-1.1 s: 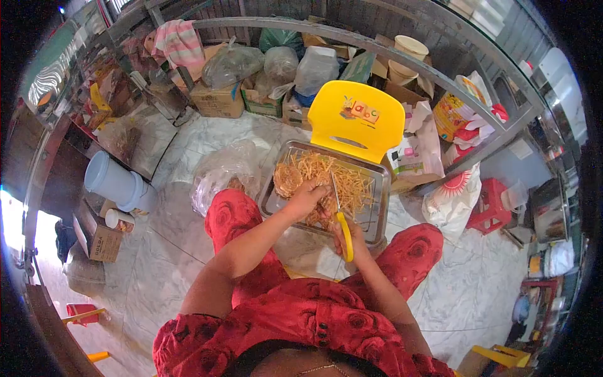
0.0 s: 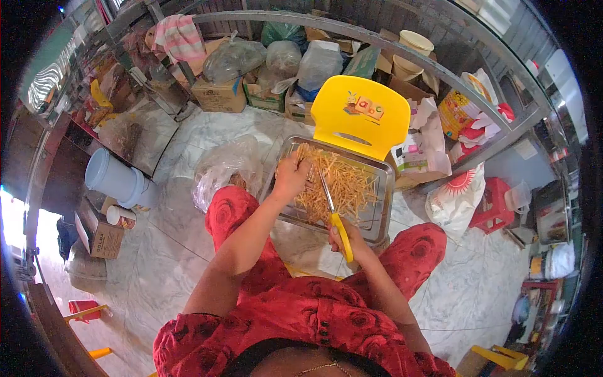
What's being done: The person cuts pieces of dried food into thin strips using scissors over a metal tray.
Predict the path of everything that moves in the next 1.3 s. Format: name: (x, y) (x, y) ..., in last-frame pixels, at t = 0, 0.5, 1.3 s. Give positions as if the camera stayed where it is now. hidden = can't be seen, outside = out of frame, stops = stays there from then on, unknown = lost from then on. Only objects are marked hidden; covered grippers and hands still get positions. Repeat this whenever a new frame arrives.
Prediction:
round flat piece of orange-brown dried food: (295, 173) (298, 174) (309, 183)

